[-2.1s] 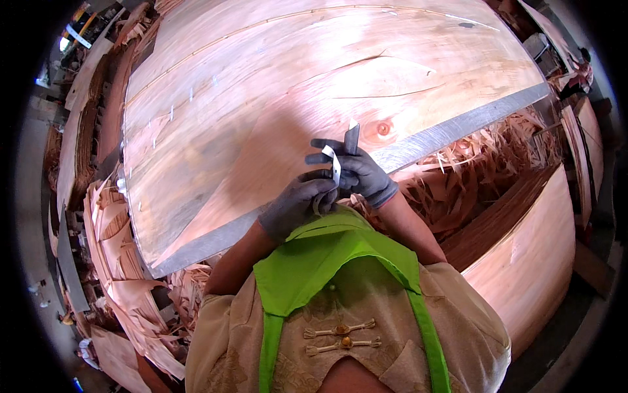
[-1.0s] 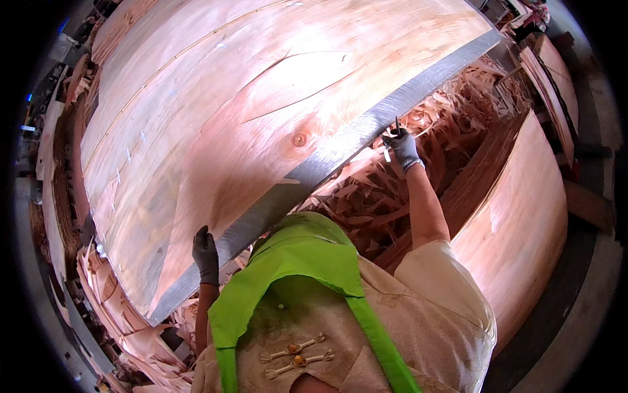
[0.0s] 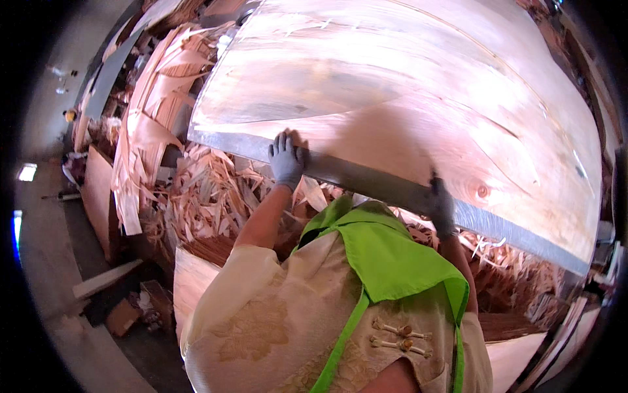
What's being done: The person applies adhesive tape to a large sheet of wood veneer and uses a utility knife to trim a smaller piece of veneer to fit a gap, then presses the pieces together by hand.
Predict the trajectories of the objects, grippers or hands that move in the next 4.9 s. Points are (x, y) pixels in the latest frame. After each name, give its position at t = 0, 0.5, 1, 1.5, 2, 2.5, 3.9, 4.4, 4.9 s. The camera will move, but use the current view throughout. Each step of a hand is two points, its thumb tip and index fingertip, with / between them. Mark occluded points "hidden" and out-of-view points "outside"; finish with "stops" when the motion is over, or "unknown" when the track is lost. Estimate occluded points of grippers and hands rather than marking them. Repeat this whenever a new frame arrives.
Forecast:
dark utility knife: (435, 184) (305, 128) (347, 170) (312, 128) (313, 131) (379, 115) (511, 203) (454, 196) (458, 193)
left hand: (300, 148)/(289, 133) (293, 135)/(280, 117) (294, 135)/(288, 119) (309, 136)/(284, 114) (304, 141)/(287, 120) (333, 133)/(326, 112) (397, 123)/(397, 104) (443, 171)/(448, 147) (445, 178)/(451, 157)
right hand: (432, 187)/(435, 174) (312, 135)/(314, 130) (351, 177)/(351, 170) (322, 130)/(321, 126) (324, 131)/(326, 129) (387, 116)/(388, 114) (512, 207)/(514, 206) (462, 195)/(463, 195) (467, 194)/(467, 193)

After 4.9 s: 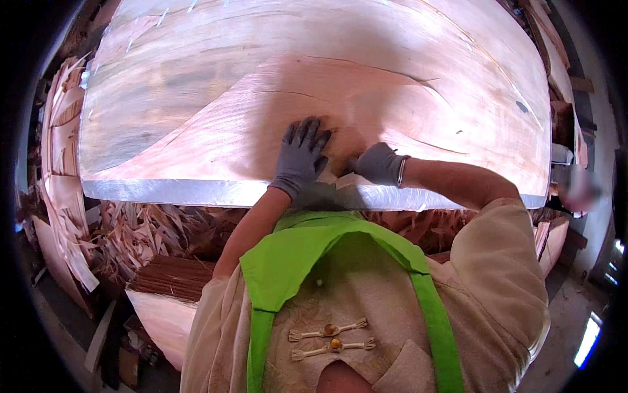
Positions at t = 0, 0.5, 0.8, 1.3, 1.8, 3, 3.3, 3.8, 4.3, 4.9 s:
dark utility knife: (349, 168) (421, 135) (401, 88) (496, 103) hidden (402, 221) (414, 150) (405, 163) (385, 160) (349, 189)
long curved veneer offcut: hidden (329, 81) (331, 77) (360, 69) (463, 207) hidden hidden hidden hidden hidden
white adhesive tape strip: hidden hidden hidden hidden hidden (380, 244) (394, 150) (389, 154) (390, 142) (390, 142)
left hand: (325, 158)/(328, 131) (324, 157)/(327, 131) (324, 157)/(326, 131) (322, 157)/(326, 130) (319, 155)/(322, 129) (324, 151)/(330, 128) (359, 142)/(374, 135) (366, 146)/(388, 142) (351, 173)/(368, 163) (326, 177)/(331, 152)
right hand: (362, 167)/(363, 165) (428, 136)/(427, 129) (404, 99)/(404, 85) (488, 113)/(492, 101) (410, 288)/(407, 291) (391, 224)/(390, 219) (397, 151)/(394, 150) (389, 161)/(386, 163) (370, 166)/(374, 151) (333, 198)/(334, 200)

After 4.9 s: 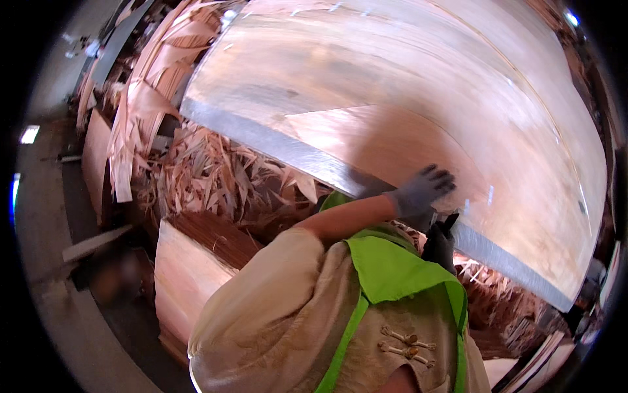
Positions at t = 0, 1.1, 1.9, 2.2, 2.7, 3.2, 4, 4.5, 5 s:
dark utility knife: (448, 224) (341, 105) hidden hidden outside (337, 27) (337, 150) (358, 140) (422, 116)
long white adhesive tape strip: hidden hidden hidden hidden outside (286, 34) (313, 137) (335, 134) (396, 133)
left hand: (438, 206)/(450, 187) (289, 146)/(294, 127) (215, 83)/(215, 69) (221, 52)/(225, 42) outside outside (281, 120)/(289, 112) (324, 130)/(339, 122) (373, 119)/(394, 111)
right hand: (434, 226)/(432, 229) (335, 109)/(345, 111) unknown

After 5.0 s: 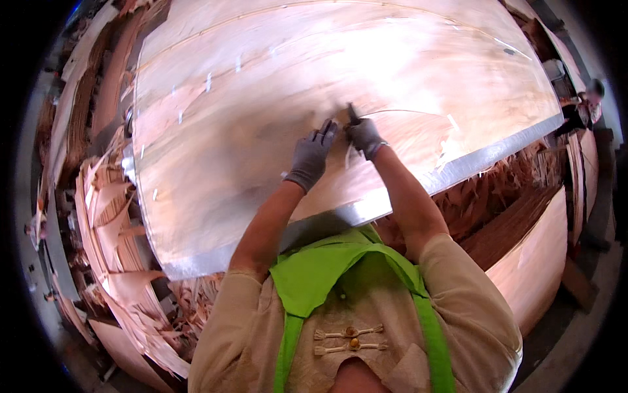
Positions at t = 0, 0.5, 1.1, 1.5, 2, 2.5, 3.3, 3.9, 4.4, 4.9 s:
dark utility knife: (352, 115) (383, 126) (397, 147) (450, 208) (458, 208) (453, 183) (448, 165) (432, 153) (467, 162) (485, 162)
long white adhesive tape strip: (347, 147) (379, 122) (402, 142) (449, 194) (461, 195) (460, 173) (455, 158) (456, 162) stops
left hand: (321, 153)/(330, 132) (333, 140)/(343, 121) (382, 127)/(391, 113) (435, 179)/(430, 168) (430, 157)/(428, 155) (429, 158)/(424, 152) (427, 158)/(429, 154) (420, 167)/(426, 156) (346, 208)/(343, 200) (314, 220)/(315, 216)
right hand: (343, 124)/(343, 122) (374, 129)/(374, 140) (391, 149)/(386, 155) (442, 202)/(439, 204) (450, 203)/(447, 205) (445, 181)/(442, 182) (440, 166)/(438, 161) (432, 157)/(431, 152) (462, 159)/(454, 163) (476, 155)/(477, 149)

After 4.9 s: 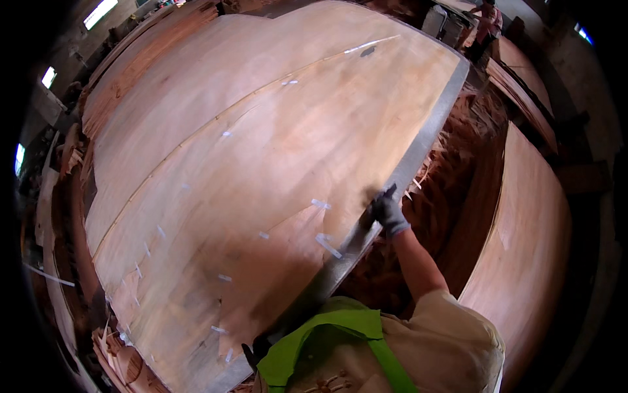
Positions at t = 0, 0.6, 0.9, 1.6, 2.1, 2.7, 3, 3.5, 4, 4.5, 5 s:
dark utility knife: (386, 197) (382, 175) (385, 187) (359, 134) (318, 132) (317, 142) (317, 142) (316, 142) (317, 141) (318, 141) (335, 131)
large pale veneer sheet: (270, 172) (248, 203) (252, 213) (252, 196) (235, 171) (240, 166) (243, 164) (246, 159) (246, 162) (231, 182) (224, 182)
pink veneer patch piece: (280, 265) (275, 280) (274, 283) (252, 270) (241, 219) (237, 222) (236, 220) (238, 218) (240, 216) (235, 239) (229, 247)
left hand: (257, 339)/(259, 333) (218, 344)/(221, 337) (225, 351)/(223, 342) (187, 335)/(192, 326) (232, 223)/(217, 217) (257, 194)/(248, 191) (252, 193)/(249, 192) (250, 193)/(249, 193) (253, 196)/(252, 191) (298, 266)/(261, 258) (281, 295)/(279, 295)
right hand: (372, 199)/(370, 192) (371, 162)/(367, 160) (374, 173)/(370, 171) (350, 143)/(344, 137) (315, 134)/(317, 137) (315, 143)/(319, 142) (315, 145)/(318, 142) (315, 145)/(319, 142) (314, 143)/(317, 142) (317, 141)/(320, 140) (331, 130)/(331, 132)

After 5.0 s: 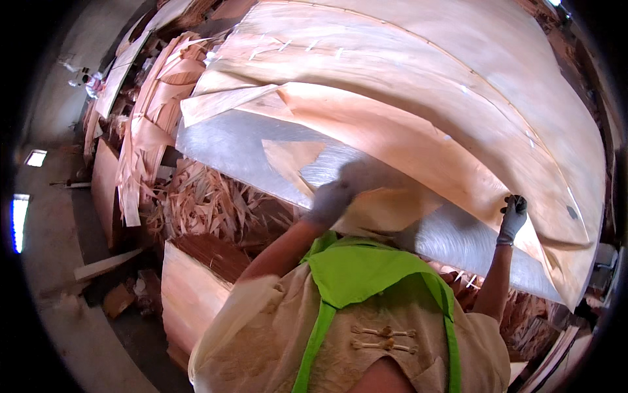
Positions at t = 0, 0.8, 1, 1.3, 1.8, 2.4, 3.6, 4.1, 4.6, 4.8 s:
large pale veneer sheet: (427, 98) (434, 132) (439, 145) (447, 143) (454, 145) (430, 153) (480, 183) (454, 168) stops
pink veneer patch piece: (373, 128) (359, 186) (351, 183) (352, 177) (346, 175) (323, 186) (422, 244) (412, 259) (412, 259) hidden
left hand: (346, 197)/(345, 194) (239, 134)/(256, 126) (240, 130)/(251, 124) (239, 126)/(248, 123) (231, 135)/(241, 132) (252, 157)/(250, 153) (519, 212)/(531, 202) (519, 208)/(531, 198) (362, 251)/(371, 248) (363, 216)/(368, 210)
right hand: (512, 198)/(511, 198) (478, 276)/(478, 274) (492, 267)/(489, 268) (492, 264)/(489, 266) (493, 273)/(489, 273) (467, 291)/(465, 288) (406, 319)/(408, 318) (426, 330)/(431, 325) (357, 289)/(362, 285) (336, 273)/(342, 271)

